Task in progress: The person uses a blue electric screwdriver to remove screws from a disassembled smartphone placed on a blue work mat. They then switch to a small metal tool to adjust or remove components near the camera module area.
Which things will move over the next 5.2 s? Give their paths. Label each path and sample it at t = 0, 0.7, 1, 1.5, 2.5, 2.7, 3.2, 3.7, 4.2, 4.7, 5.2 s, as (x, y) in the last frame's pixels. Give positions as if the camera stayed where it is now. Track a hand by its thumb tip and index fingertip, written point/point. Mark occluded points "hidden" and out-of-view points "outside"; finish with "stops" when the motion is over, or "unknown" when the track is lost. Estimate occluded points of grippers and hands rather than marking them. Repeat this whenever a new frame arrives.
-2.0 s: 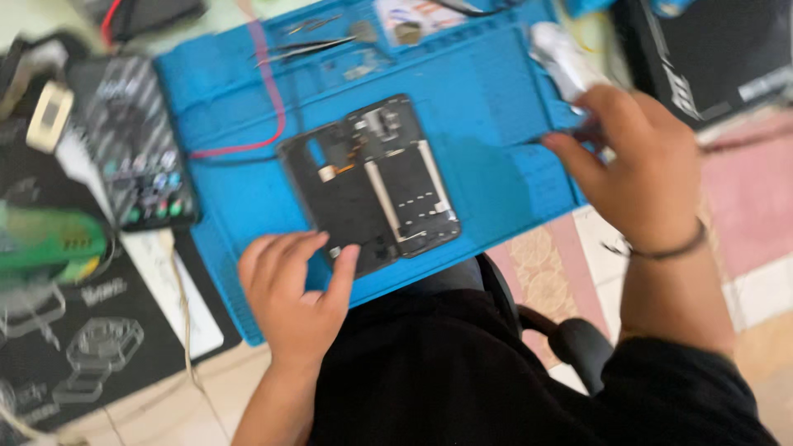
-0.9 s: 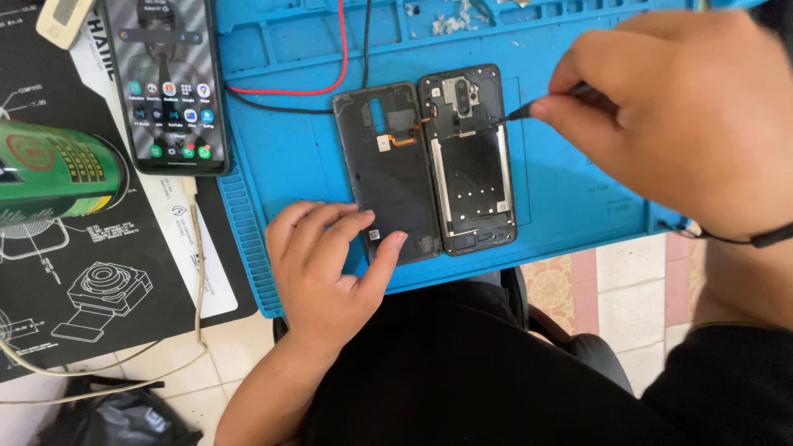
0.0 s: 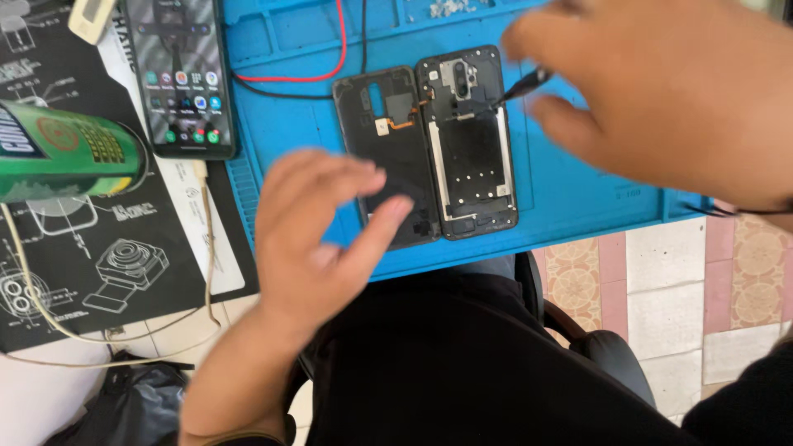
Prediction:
slim dark metal precision screwdriver: (545, 74) (595, 52) (631, 36) (661, 24) (569, 26) (562, 23) (520, 36) (528, 33) outside (576, 37) (539, 48)
left hand: (401, 203)/(375, 183) (477, 145)/(476, 88) (488, 91)/(481, 78) (443, 38)/(449, 11) (466, 82)/outside (462, 76)/outside (438, 54)/(437, 26) (445, 101)/(439, 61) (469, 66)/(460, 49) (448, 38)/(435, 33) (419, 10)/(380, 76)
right hand: (525, 79)/(526, 43) (565, 74)/(567, 44) (631, 52)/(638, 22) (666, 31)/(685, 3) (552, 32)/(565, 30) (540, 33)/(557, 25) (515, 28)/outside (512, 44)/outside (562, 5)/outside (549, 40)/(565, 36) (513, 49)/(538, 47)

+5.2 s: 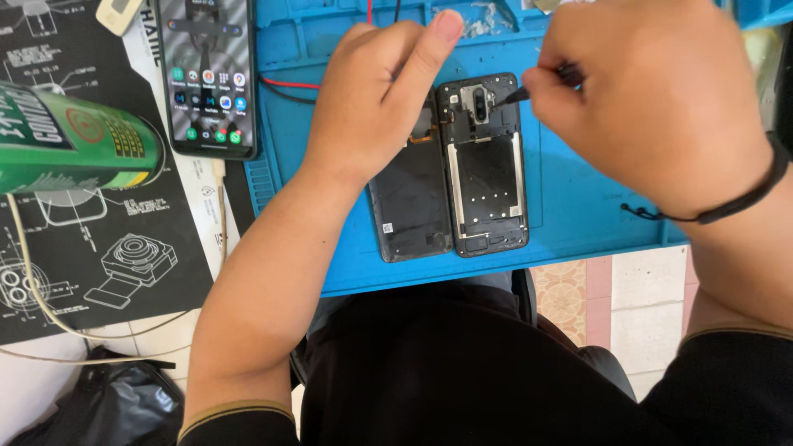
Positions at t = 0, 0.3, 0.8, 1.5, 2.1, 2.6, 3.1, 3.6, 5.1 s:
slim dark metal precision screwdriver: (564, 77) (547, 80) (519, 87) (584, 60) (587, 68) (593, 67) (597, 37) (581, 57) (509, 38)
left hand: (452, 31)/(405, 90) (448, 39)/(406, 96) (450, 45)/(412, 96) (458, 108)/(456, 70) (456, 84)/(444, 61) (463, 100)/(456, 71) (460, 85)/(456, 72) (440, 60)/(442, 30) (441, 84)/outside
right hand: (538, 76)/(563, 76) (509, 103)/(562, 84) (521, 78)/(507, 37) (562, 83)/(562, 65) (561, 75)/(580, 55) (568, 75)/(585, 56) (580, 44)/(595, 29) (561, 59)/(573, 50) (494, 48)/(504, 7)

